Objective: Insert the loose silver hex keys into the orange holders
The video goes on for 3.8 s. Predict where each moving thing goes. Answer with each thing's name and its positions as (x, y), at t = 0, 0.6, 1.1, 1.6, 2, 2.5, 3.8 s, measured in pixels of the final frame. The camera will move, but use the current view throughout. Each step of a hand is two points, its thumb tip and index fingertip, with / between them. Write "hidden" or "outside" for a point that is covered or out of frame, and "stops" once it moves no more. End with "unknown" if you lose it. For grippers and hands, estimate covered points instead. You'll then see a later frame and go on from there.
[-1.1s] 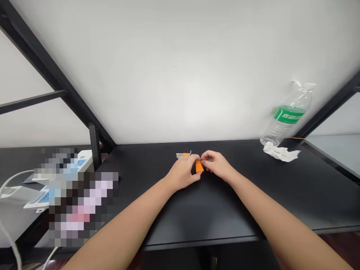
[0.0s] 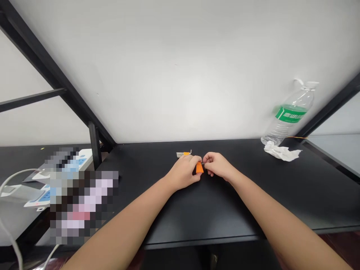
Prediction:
small silver hex key: (202, 163) (210, 163) (210, 159) (202, 161) (202, 160) (205, 162) (202, 160)
right hand: (205, 166)/(204, 164) (217, 164)/(213, 159) (214, 160)/(210, 158) (204, 164)/(204, 165) (203, 163)/(202, 162) (210, 166)/(209, 163) (206, 161)/(204, 161)

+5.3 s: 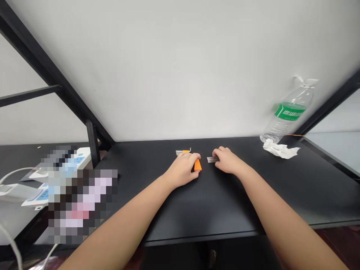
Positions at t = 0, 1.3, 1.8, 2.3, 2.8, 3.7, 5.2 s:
orange hex key holder: (197, 165) (196, 159) (194, 155) (194, 155) (197, 157) (196, 156) (197, 161)
large silver hex key: hidden (206, 153) (206, 154) (207, 156) (197, 163) (198, 160) (199, 166)
left hand: (198, 170)/(201, 160) (198, 164)/(197, 153) (194, 160)/(193, 149) (195, 161)/(194, 149) (200, 163)/(198, 150) (199, 162)/(198, 146) (197, 167)/(201, 152)
right hand: (219, 163)/(214, 159) (216, 151)/(210, 152) (213, 153)/(210, 154) (213, 155)/(211, 157) (200, 159)/(200, 158) (199, 157)/(200, 160) (224, 160)/(223, 161)

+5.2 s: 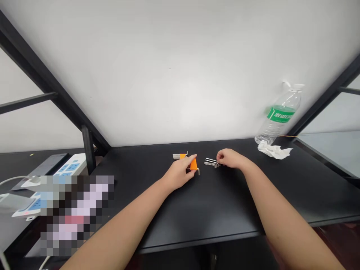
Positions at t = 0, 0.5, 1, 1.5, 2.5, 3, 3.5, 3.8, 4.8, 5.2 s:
silver hex key: (212, 160) (201, 161) (196, 166) hidden hidden hidden hidden hidden hidden hidden
silver hex key: hidden hidden hidden (211, 161) (200, 160) (200, 162) (197, 166) (196, 165) hidden hidden
right hand: (221, 163)/(220, 164) (210, 162)/(207, 164) (204, 167)/(198, 168) (219, 162)/(218, 164) (208, 159)/(205, 163) (208, 160)/(203, 164) (206, 165)/(201, 166) (204, 168)/(202, 171) (218, 166)/(217, 166) (214, 162)/(213, 162)

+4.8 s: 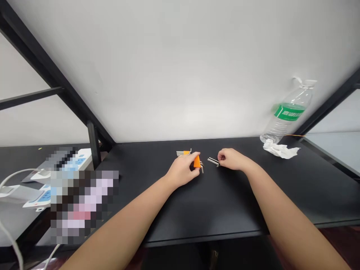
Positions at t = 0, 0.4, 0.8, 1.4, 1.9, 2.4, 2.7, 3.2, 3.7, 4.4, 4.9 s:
silver hex key: (214, 159) (211, 156) (204, 158) (202, 162) (202, 163) hidden hidden hidden hidden hidden hidden
silver hex key: hidden hidden hidden hidden hidden (213, 160) (214, 161) (215, 161) (205, 160) stops
right hand: (222, 163)/(221, 163) (218, 160)/(217, 160) (212, 158)/(209, 162) (209, 163)/(203, 165) (208, 161)/(205, 165) (221, 163)/(219, 164) (223, 165)/(221, 166) (224, 166)/(222, 165) (212, 161)/(211, 163) (213, 157)/(211, 162) (210, 159)/(207, 164)

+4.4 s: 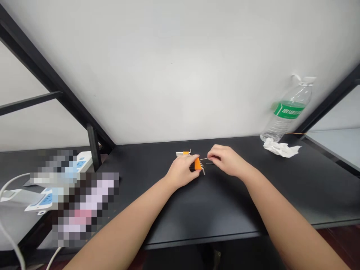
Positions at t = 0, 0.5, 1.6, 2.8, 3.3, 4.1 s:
thin silver hex key: hidden hidden (211, 163) (203, 160) (202, 162) hidden
right hand: (212, 157)/(210, 163) (209, 160)/(205, 164) (219, 161)/(220, 161) (210, 159)/(207, 164) (206, 161)/(204, 163) (218, 167)/(218, 167)

